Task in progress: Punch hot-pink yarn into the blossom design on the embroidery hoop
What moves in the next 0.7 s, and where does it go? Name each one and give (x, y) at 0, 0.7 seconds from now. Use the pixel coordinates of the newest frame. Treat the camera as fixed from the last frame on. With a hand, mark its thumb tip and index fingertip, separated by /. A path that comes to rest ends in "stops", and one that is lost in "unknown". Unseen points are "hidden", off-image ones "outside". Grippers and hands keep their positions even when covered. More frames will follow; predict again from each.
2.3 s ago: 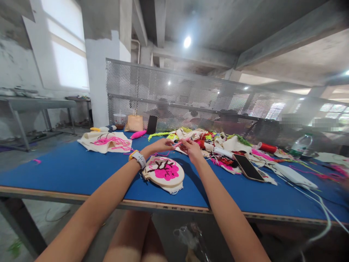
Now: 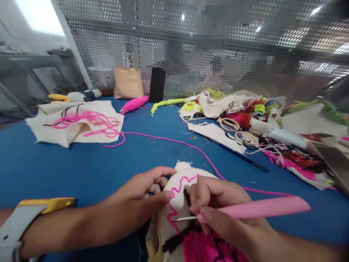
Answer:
wooden embroidery hoop with blossom design: (194, 222) (202, 211)
pink punch needle: (251, 210) (194, 223)
hot-pink yarn strand: (194, 147) (187, 144)
left hand: (176, 192)/(180, 176) (165, 192)/(170, 175)
right hand: (195, 208)/(208, 221) (179, 219)/(193, 235)

